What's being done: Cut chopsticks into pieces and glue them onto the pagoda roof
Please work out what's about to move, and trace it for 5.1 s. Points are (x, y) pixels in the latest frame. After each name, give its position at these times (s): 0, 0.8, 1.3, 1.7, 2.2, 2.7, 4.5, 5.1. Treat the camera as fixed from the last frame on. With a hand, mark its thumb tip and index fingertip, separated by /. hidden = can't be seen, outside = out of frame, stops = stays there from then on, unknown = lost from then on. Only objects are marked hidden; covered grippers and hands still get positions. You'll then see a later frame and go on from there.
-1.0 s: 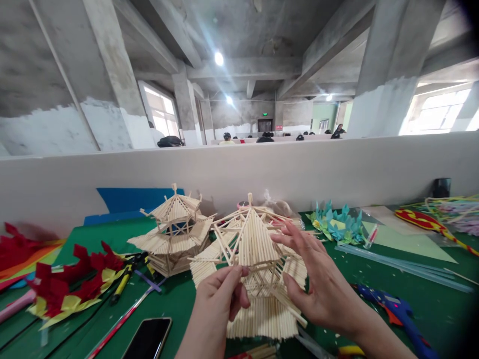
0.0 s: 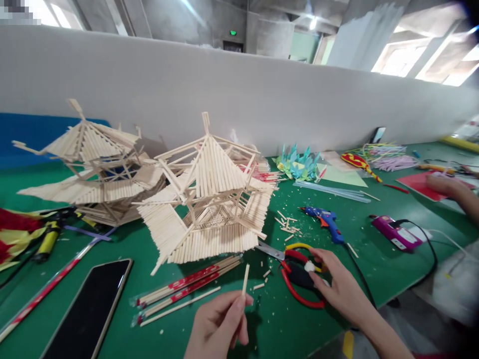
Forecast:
short wooden chopstick piece: (245, 285) (241, 288) (246, 297) (246, 302) stops
scissors with red and yellow handles: (292, 265) (309, 297) (287, 316) (283, 317) (279, 320) (281, 328) (276, 324) (277, 324)
left hand: (249, 295)/(255, 305) (243, 294)/(252, 304) (237, 312)/(252, 310) (234, 317)/(247, 323) (231, 317)/(244, 325) (228, 317)/(242, 324) (241, 314)/(247, 337) (240, 310)/(245, 331)
right hand: (315, 271)/(310, 252) (308, 312)/(306, 295) (300, 351)/(287, 308) (292, 352)/(281, 311) (284, 357)/(270, 312) (280, 347)/(272, 321) (273, 347)/(270, 320) (272, 354)/(267, 319)

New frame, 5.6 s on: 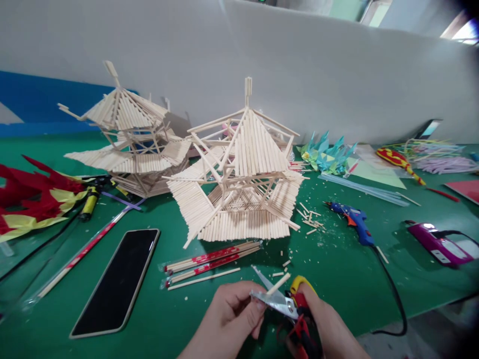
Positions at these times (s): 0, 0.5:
left hand: (272, 300)/(276, 315) (266, 305)/(268, 336)

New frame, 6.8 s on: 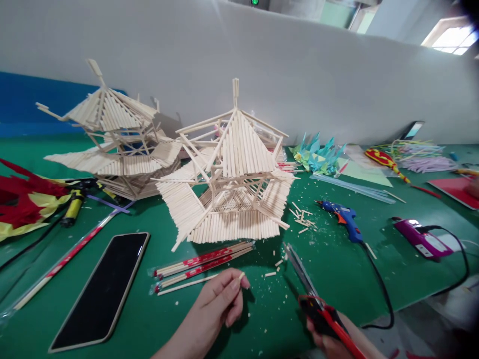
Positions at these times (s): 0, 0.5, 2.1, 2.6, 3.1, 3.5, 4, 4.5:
short wooden chopstick piece: (240, 279) (242, 272) hidden (241, 290) (247, 292) (255, 291) (260, 285) (258, 286)
scissors with red and yellow handles: (314, 303) (317, 259) (319, 262) (319, 262) (319, 262) (317, 259) (334, 281) (301, 296)
blue hot glue gun: (343, 216) (343, 216) (343, 216) (346, 220) (350, 223) (353, 227) stops
right hand: (316, 330)/(304, 309) (320, 271)/(324, 251) (340, 248)/(337, 241) unknown

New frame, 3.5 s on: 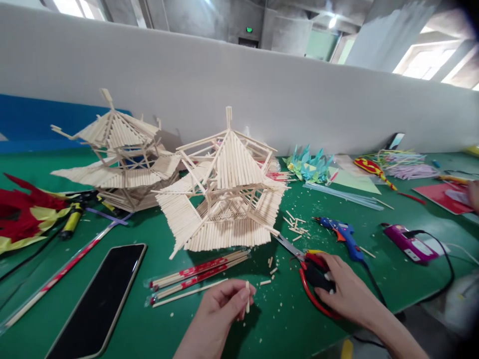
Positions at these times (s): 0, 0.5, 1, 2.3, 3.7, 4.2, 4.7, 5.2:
short wooden chopstick piece: (248, 297) (253, 291) (251, 292) (248, 290) hidden hidden (184, 210) (196, 197)
scissors with red and yellow handles: (309, 266) (323, 287) (290, 301) (286, 300) (267, 248) stops
blue hot glue gun: (341, 233) (341, 233) (341, 233) (341, 233) (339, 229) (323, 211) (283, 169) (275, 157)
left hand: (253, 288)/(254, 294) (259, 288)/(263, 298) (251, 300)/(262, 300) (249, 294)/(259, 297) unknown
right hand: (322, 285)/(316, 259) (320, 292)/(319, 274) (304, 338)/(294, 289) (289, 329)/(289, 312) (341, 235)/(348, 233) unknown

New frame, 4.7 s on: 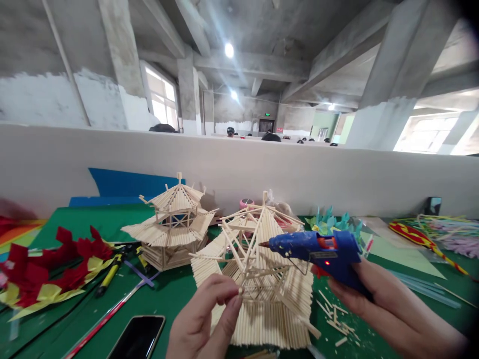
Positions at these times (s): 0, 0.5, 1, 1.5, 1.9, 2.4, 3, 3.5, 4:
short wooden chopstick piece: (240, 291) (246, 275) (248, 273) (249, 273) (250, 273) stops
blue hot glue gun: (323, 254) (308, 240) (308, 246) (302, 233) (305, 236) (304, 236) (305, 239) (309, 252) hidden
left hand: (237, 301)/(242, 298) (244, 284)/(251, 277) stops
right hand: (330, 287)/(315, 262) (325, 273)/(308, 243) (334, 283)/(314, 250) (320, 261)/(307, 240) (324, 266)/(311, 247) (318, 266)/(309, 255) (321, 275)/(314, 263) (333, 294)/(310, 258) unknown

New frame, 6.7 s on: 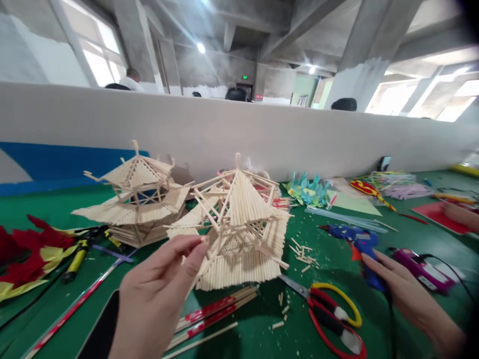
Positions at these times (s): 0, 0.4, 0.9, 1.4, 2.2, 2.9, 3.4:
short wooden chopstick piece: (204, 239) (207, 234) (219, 219) (223, 211) (220, 210) (224, 206) (225, 205)
blue hot glue gun: (358, 244) (350, 267) stops
left hand: (205, 250)/(199, 241) (205, 237)/(205, 235) (225, 204)/(225, 213) (224, 202)/(226, 214) (216, 214)/(223, 214) (232, 202)/(227, 214) (228, 203)/(226, 213)
right hand: (360, 258)/(358, 253) (354, 268)/(362, 269) (243, 242)/(244, 190) (232, 232)/(233, 181) (230, 228)/(231, 179) (232, 225)/(233, 176) (233, 228)/(238, 172)

